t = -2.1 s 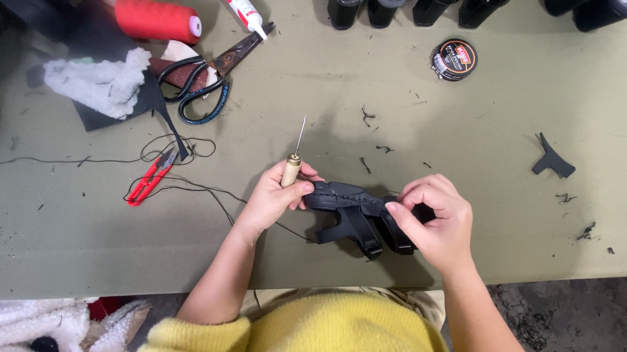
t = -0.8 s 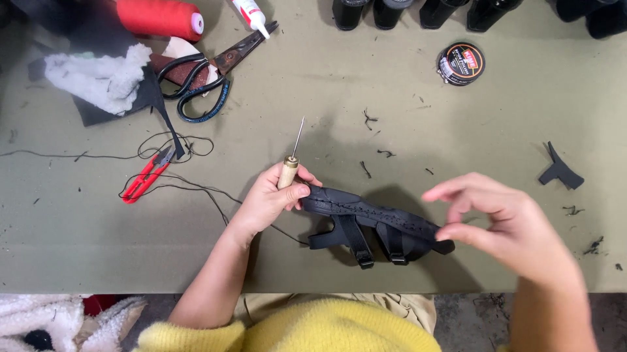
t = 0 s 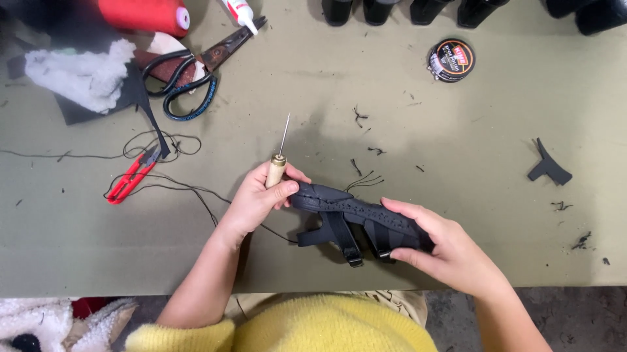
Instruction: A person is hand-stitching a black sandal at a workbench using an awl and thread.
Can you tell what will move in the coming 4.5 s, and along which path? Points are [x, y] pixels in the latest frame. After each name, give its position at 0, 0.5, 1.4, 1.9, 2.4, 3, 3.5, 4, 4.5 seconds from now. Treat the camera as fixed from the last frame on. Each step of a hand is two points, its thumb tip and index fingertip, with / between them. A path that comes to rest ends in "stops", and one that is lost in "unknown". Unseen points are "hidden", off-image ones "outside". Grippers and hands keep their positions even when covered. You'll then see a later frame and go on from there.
black sandal: [359, 219] [339, 223] [337, 216] stops
wooden-handled awl: [278, 162] [254, 152] [294, 230] [314, 207] [310, 208] [303, 202] [316, 206] [312, 205] [317, 210]
left hand: [297, 184]/[299, 182] [271, 166]/[285, 159] [281, 251]/[287, 209] [302, 226]/[308, 195] [299, 223]/[304, 193] [296, 198]/[302, 195] [306, 218]/[306, 191] [310, 217]/[303, 203] [311, 227]/[306, 194]
right hand: [393, 253]/[385, 203] [382, 235]/[374, 202] [358, 253]/[362, 210] [353, 254]/[368, 196] [351, 251]/[366, 196] [347, 254]/[364, 198] [347, 254]/[364, 198] [349, 251]/[374, 192] [349, 247]/[362, 201]

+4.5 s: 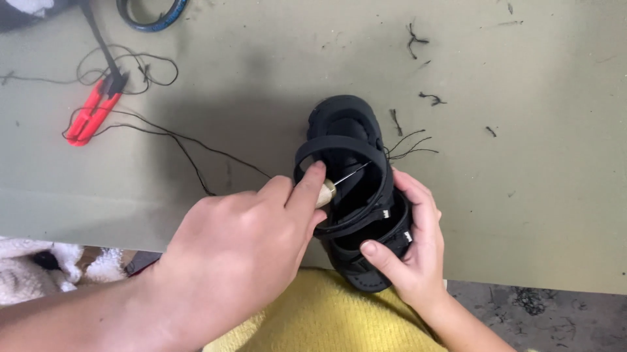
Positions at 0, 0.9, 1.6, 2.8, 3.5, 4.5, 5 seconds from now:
black sandal: [357, 192] [354, 190] [353, 190] [351, 173] [351, 203] [375, 211] [375, 225]
wooden-handled awl: [327, 190] [324, 184] [329, 171] [321, 186] [288, 197] [317, 209] [316, 222]
short black thread strands: [409, 147] [409, 147] [409, 147] [409, 147] [409, 147] [403, 197] [417, 201]
left hand: [316, 214]/[313, 166] [308, 206]/[310, 162] [317, 171]/[284, 212] [320, 195]/[290, 212] [288, 199]/[292, 196] [307, 223]/[278, 219] [307, 237]/[275, 231]
right hand: [367, 243]/[394, 176] [364, 244]/[390, 177] [362, 249]/[396, 178] [367, 245]/[377, 184] [443, 202]/[442, 169] [415, 196]/[420, 207] [438, 211]/[452, 234]

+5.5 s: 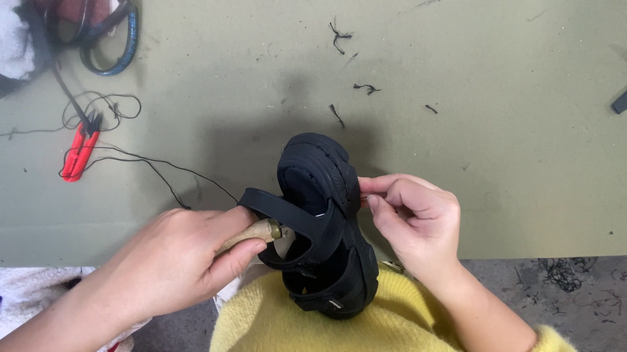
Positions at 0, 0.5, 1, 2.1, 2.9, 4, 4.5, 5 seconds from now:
black sandal: [321, 225] [321, 219] [331, 205] [340, 199] [344, 196] [308, 196] [308, 193] [299, 203]
wooden-handled awl: [266, 230] [269, 220] [302, 208] [307, 210] [309, 206] [258, 187] [254, 183] [245, 187]
short black thread strands: [363, 197] [376, 193] [383, 169] [403, 160] [414, 157] [344, 198] [318, 238] [343, 199]
left hand: [258, 245]/[224, 244] [260, 234]/[233, 235] [291, 224]/[271, 219] [298, 222]/[275, 211] [300, 218]/[279, 205] [256, 191]/[248, 190] [245, 194]/[232, 191] [237, 199]/[230, 192]
right hand: [374, 198]/[396, 225] [436, 174]/[426, 201] [419, 147]/[430, 170] [454, 127]/[457, 151] [476, 118]/[481, 142] [345, 273]/[360, 284] outside/[316, 350] unknown

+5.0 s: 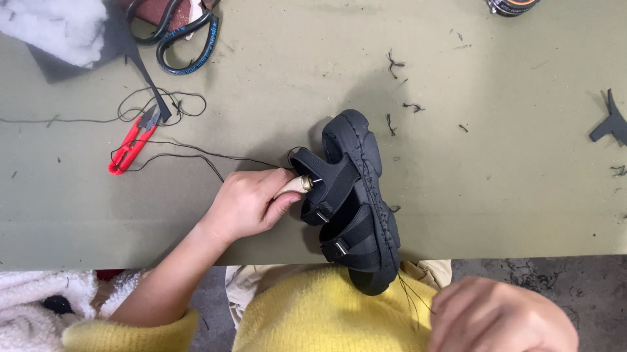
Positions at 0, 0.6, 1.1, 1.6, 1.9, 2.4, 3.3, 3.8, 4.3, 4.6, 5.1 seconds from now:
black sandal: [353, 200] [367, 193] [377, 108] [410, 123] [406, 148] [399, 162] [395, 116] [395, 117] [396, 121] [396, 126] [403, 131]
wooden-handled awl: [301, 184] [338, 190] [335, 158] [356, 217] [333, 204] [428, 167] [340, 133] [343, 120] [313, 137] [296, 118] [294, 112]
short black thread strands: [404, 194] [404, 173] [433, 152] [465, 129] [456, 159] hidden hidden hidden hidden [347, 145] [334, 152]
left hand: [296, 194]/[282, 189] [338, 204]/[306, 209] [328, 189]/[307, 201] [368, 221]/[370, 205] [357, 212]/[355, 201] [386, 180]/[424, 151] [356, 145]/[359, 149] [372, 141]/[364, 147] [356, 152]/[367, 159] [333, 150]/[334, 153] [330, 153]/[329, 157]

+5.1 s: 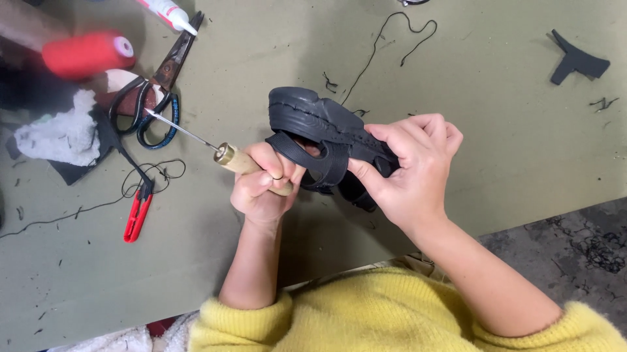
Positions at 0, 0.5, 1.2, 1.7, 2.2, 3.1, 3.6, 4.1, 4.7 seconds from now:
black sandal: [328, 142] [325, 148] [351, 159] [338, 164] [329, 162] [309, 180] [307, 176] [309, 176] [314, 179]
wooden-handled awl: [229, 155] [222, 149] [278, 127] [232, 137] [295, 160] [238, 170] [281, 215] [159, 220] [245, 144]
short black thread strands: [277, 177] [266, 183] [324, 135] [288, 172] [287, 180] [284, 193] [298, 197] [312, 227] [312, 227]
left hand: [272, 180]/[275, 183] [258, 177]/[266, 180] [312, 134]/[309, 147] [258, 158]/[258, 167] [281, 177]/[282, 164] [265, 184]/[261, 199] [273, 224]/[280, 201] [192, 204]/[205, 191] [267, 150]/[256, 130]
right hand: [342, 158]/[367, 135] [340, 164]/[361, 139] [338, 139]/[377, 75] [311, 143]/[355, 64] [341, 139]/[348, 135] [315, 152]/[329, 155] [314, 151]/[328, 155] [316, 146]/[334, 154] [323, 150]/[336, 150]

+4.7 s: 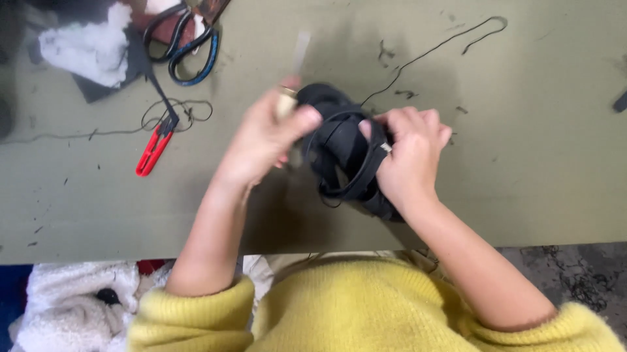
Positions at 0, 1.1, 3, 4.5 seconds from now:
black sandal: [348, 152] [336, 184] [352, 226] [355, 239]
wooden-handled awl: [287, 99] [222, 164] [287, 179] [296, 203]
short black thread strands: [330, 202] [378, 168] [387, 178] hidden
left hand: [311, 109]/[300, 87] [256, 172]/[242, 119] [317, 204]/[322, 166] [321, 226]/[332, 179]
right hand: [363, 124]/[375, 128] [345, 220]/[352, 158] [373, 170]/[365, 95] [380, 152]/[360, 144]

